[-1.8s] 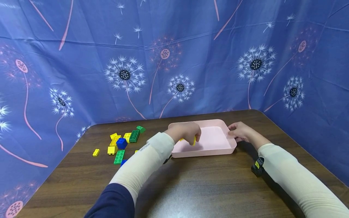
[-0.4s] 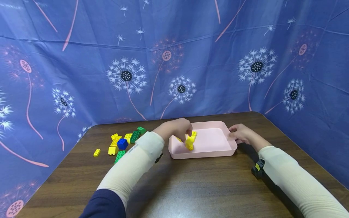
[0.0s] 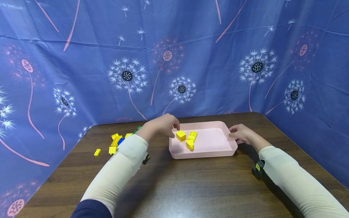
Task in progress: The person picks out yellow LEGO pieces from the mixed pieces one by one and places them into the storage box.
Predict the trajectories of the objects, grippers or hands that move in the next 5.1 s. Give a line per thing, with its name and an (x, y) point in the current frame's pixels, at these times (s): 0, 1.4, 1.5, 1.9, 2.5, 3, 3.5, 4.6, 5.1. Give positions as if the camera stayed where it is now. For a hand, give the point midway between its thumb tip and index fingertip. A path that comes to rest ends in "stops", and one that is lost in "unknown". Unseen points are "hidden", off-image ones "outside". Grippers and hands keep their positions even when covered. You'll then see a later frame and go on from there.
flat square yellow LEGO plate: (138, 154) (138, 154) (138, 154) (140, 155) (141, 154) (143, 154) (144, 154) (152, 141) (160, 135)
left hand: (180, 135) (149, 150) (147, 152) (146, 156) (147, 158) (146, 158) (148, 157) (153, 144) (164, 137)

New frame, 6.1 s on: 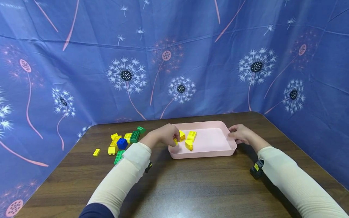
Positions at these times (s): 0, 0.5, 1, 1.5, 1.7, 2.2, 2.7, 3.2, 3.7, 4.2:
flat square yellow LEGO plate: (176, 141) (179, 146) stops
left hand: (180, 145) (183, 151) (184, 149) (185, 145) (183, 144) (173, 145) (158, 141) (143, 138) (133, 135) (122, 135)

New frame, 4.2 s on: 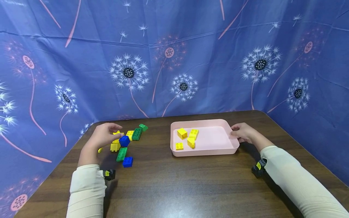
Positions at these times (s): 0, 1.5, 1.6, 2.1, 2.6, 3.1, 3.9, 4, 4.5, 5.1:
chunky yellow LEGO brick: (115, 147) (115, 147) (115, 147) (114, 146) (118, 137) (125, 134) (153, 131) (156, 130) (172, 130) (190, 132)
left hand: (124, 133) (116, 149) (117, 149) (115, 147) (120, 139) (129, 135) (156, 133) (159, 132) (176, 132) (194, 134)

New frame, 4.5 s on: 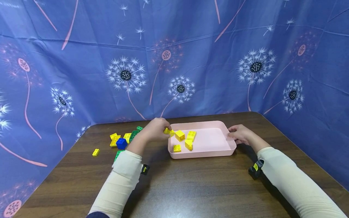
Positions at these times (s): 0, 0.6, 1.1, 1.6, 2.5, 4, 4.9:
chunky yellow LEGO brick: (169, 132) (187, 134) (200, 135) (208, 135) (210, 143) stops
left hand: (173, 133) (191, 135) (203, 138) (211, 137) (213, 142) (199, 146) (175, 150)

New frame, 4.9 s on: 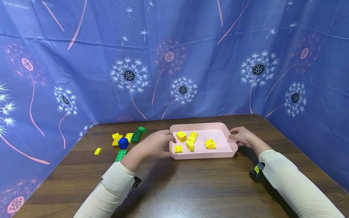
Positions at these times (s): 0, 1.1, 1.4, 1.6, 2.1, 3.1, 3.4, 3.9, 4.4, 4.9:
small narrow yellow LEGO plate: (98, 151) (98, 151) (98, 151) (98, 151) (98, 151) (98, 152) (98, 152) (100, 144) (108, 140) (116, 136)
left hand: (177, 150) (136, 152) (121, 150) (112, 147) (100, 151) (101, 151) (101, 152) (103, 147) (111, 144) (120, 140)

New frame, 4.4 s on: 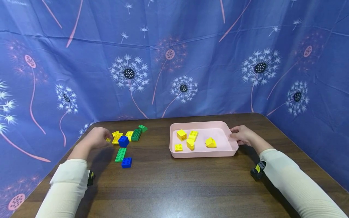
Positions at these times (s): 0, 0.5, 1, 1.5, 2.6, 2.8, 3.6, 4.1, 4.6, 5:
small narrow yellow LEGO plate: (108, 140) (116, 136) (129, 134) (141, 131) (167, 128) (170, 127) (180, 141) (179, 142) (178, 140) (176, 141)
left hand: (111, 143) (120, 139) (132, 137) (145, 135) (172, 129) (175, 130) (184, 144) (183, 146) (181, 143) (177, 141)

